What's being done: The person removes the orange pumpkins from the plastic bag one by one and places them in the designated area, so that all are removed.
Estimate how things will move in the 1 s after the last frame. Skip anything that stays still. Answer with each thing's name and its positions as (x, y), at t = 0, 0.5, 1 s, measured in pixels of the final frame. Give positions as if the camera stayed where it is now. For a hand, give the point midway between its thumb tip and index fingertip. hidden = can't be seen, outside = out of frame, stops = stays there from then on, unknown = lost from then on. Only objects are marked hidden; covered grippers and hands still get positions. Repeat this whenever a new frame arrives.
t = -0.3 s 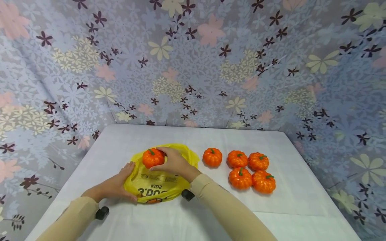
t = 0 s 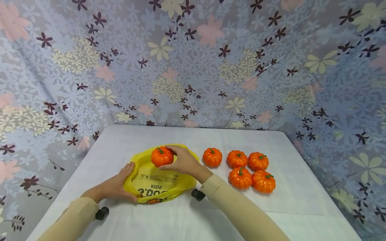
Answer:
small orange pumpkin: (162, 157) (202, 162) (213, 174)
right hand: (168, 156) (206, 163) (218, 174)

